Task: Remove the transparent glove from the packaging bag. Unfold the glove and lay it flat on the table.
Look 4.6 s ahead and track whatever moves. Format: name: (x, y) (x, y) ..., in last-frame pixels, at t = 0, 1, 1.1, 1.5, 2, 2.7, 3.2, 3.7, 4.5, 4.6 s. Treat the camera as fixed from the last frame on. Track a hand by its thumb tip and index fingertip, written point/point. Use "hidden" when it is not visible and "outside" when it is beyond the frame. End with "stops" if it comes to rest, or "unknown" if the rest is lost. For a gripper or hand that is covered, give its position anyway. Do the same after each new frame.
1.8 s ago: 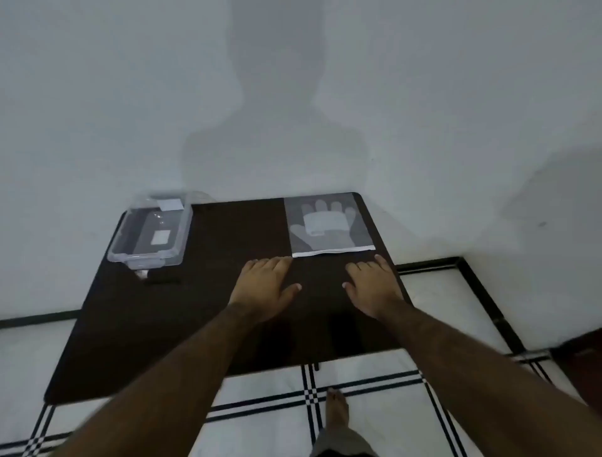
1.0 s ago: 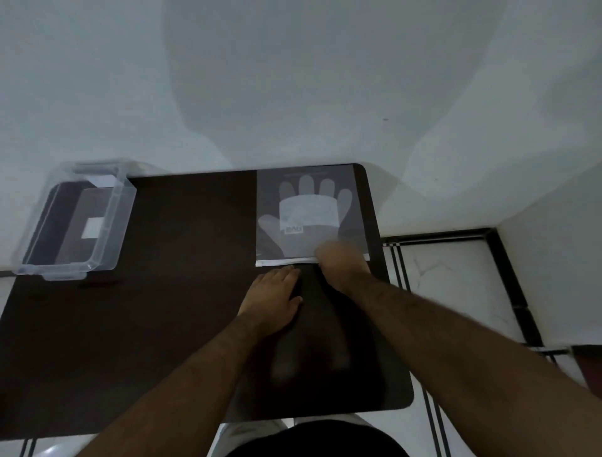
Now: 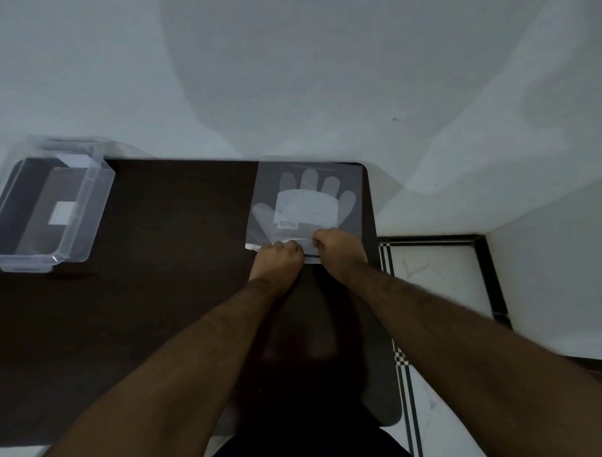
transparent plastic glove: (305, 217) (296, 250) (297, 256) (295, 285) (272, 326) (250, 357) (245, 363) (231, 332) (229, 345) (232, 348)
transparent plastic glove: (305, 217) (296, 250) (297, 256) (295, 285) (272, 326) (250, 357) (245, 363) (231, 332) (229, 345) (232, 348)
left hand: (293, 258)/(291, 253) (288, 286)/(287, 284) (289, 298)/(287, 295) (276, 336)/(276, 334) (251, 385)/(244, 386) (211, 428)/(213, 424) (205, 432)/(207, 422) (185, 351)/(193, 333) (173, 393)/(182, 370) (175, 403)/(184, 380)
right hand: (318, 240)/(318, 247) (295, 241)/(306, 214) (295, 247)/(306, 215) (299, 256)/(305, 215) (276, 286)/(274, 259) (254, 351)/(271, 313) outside/(241, 394) (240, 351)/(243, 334) (250, 381)/(249, 362) (252, 388)/(251, 371)

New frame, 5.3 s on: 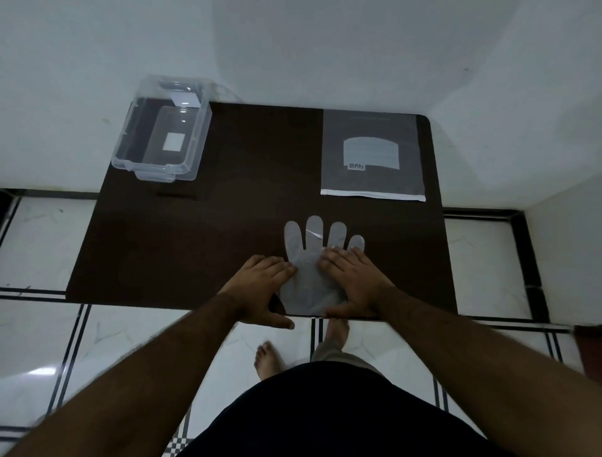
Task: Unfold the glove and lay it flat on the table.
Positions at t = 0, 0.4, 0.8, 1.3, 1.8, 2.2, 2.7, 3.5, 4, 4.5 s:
transparent plastic glove: (315, 269) (315, 263) (318, 261) (318, 270) (315, 271) (315, 268) (314, 277) (318, 281) (323, 277) (341, 269)
transparent plastic glove: (315, 269) (315, 262) (314, 263) (305, 279) (303, 282) (305, 278) (294, 299) (298, 302) (302, 296) (317, 290)
left hand: (295, 321)/(295, 266) (296, 283)/(288, 245) (268, 289)/(266, 264) (259, 307)/(260, 297) (283, 307)/(287, 308) (290, 297)/(288, 294) (287, 307)/(282, 304) (286, 314)/(277, 281) (319, 314)/(318, 293) (316, 297)/(317, 273)
right hand: (320, 310)/(320, 257) (319, 280)/(320, 237) (294, 327)/(290, 297) (294, 314)/(298, 307) (298, 299)/(297, 295) (295, 304)/(301, 294) (319, 291)/(321, 288) (335, 291)/(337, 288) (342, 285)/(345, 281) (364, 269)/(366, 265)

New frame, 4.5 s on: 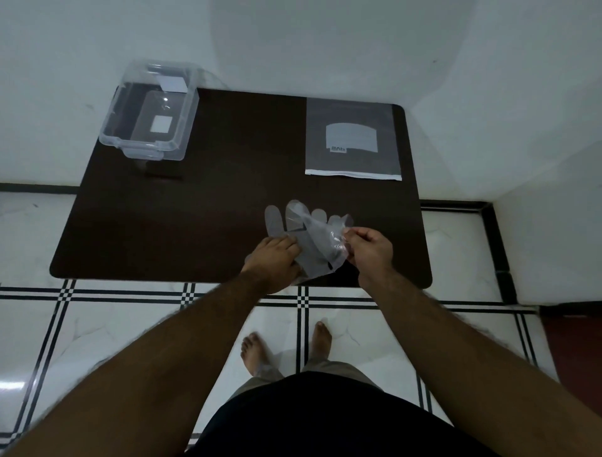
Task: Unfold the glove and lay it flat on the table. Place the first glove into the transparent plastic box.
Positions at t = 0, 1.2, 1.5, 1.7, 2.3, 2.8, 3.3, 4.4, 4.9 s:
transparent plastic glove: (325, 236) (360, 185) (361, 187) (362, 189) (354, 181) (342, 137) (307, 98) (122, 53) outside
left hand: (302, 264)/(303, 245) (303, 268)/(309, 230) (324, 239)/(325, 208) (329, 236)/(327, 203) (303, 162)/(299, 126) (317, 105)/(325, 64) (269, 51)/(263, 53) (80, 9)/(79, 13) outside
right hand: (346, 235)/(347, 232) (366, 166)/(368, 163) (367, 166)/(368, 164) (366, 168)/(368, 167) (348, 152)/(350, 149) (320, 89)/(330, 75) (328, 70)/(328, 62) outside/(141, 2) outside

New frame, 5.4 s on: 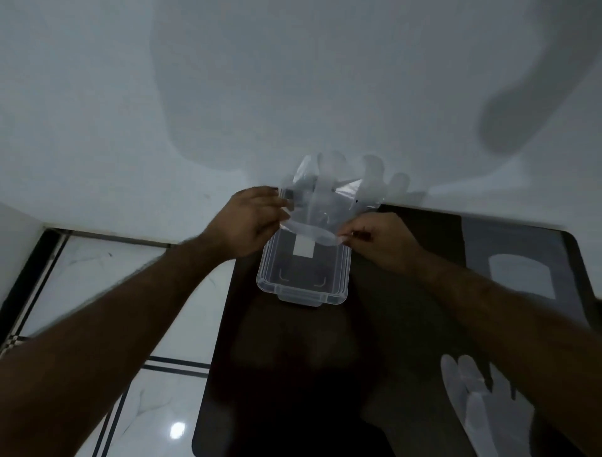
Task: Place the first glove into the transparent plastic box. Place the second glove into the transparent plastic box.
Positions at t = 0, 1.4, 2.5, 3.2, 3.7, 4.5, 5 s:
transparent plastic glove: (329, 200) (306, 237) (307, 239) (309, 241) (306, 249) stops
left hand: (277, 223)/(282, 218) (289, 256)/(284, 250) (283, 259)/(282, 252) (284, 276)/(290, 269) (297, 272)/(304, 265) outside outside
right hand: (341, 239)/(337, 233) (320, 263)/(313, 242) (315, 246)/(312, 236) (319, 241)/(317, 234) (347, 273)/(335, 263) outside outside

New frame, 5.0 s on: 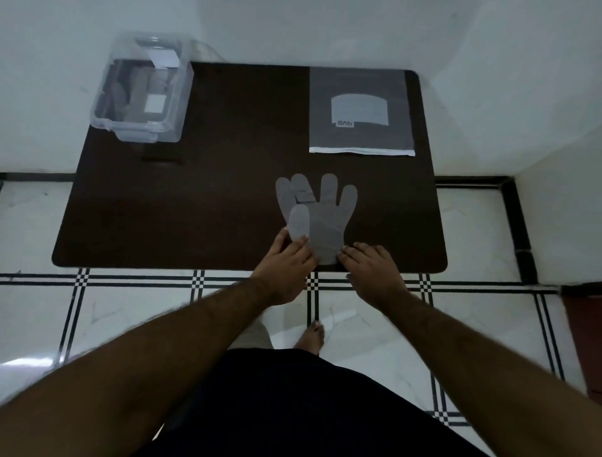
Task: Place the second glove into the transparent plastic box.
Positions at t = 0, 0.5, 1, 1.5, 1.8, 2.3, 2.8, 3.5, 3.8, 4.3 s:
transparent plastic glove: (317, 221) (321, 232) (322, 220) (293, 124) (216, 90) (146, 37) outside (145, 58) (149, 82) (153, 94)
left hand: (302, 283)/(314, 258) (297, 276)/(287, 256) (302, 237)/(303, 238) (240, 75)/(243, 71) (152, 6)/(158, 19) outside outside (86, 72)/(99, 76) (106, 96)/(111, 93) (114, 105)/(124, 110)
right hand: (350, 278)/(340, 254) (346, 279)/(346, 272) (342, 234)/(344, 236) (312, 59)/(315, 61) (227, 6)/(230, 10) outside outside (154, 84)/(158, 88) (161, 101)/(166, 106) (159, 109)/(164, 112)

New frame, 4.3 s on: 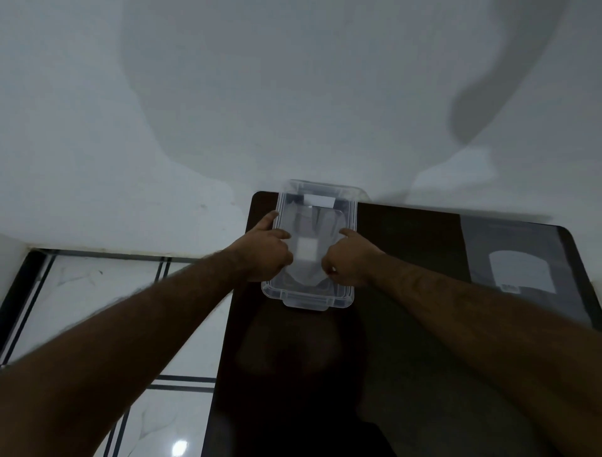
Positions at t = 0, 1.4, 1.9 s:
transparent plastic glove: (309, 243) (308, 248) (318, 252)
left hand: (279, 263)/(283, 263) (295, 276)/(272, 269) (305, 273)/(286, 269)

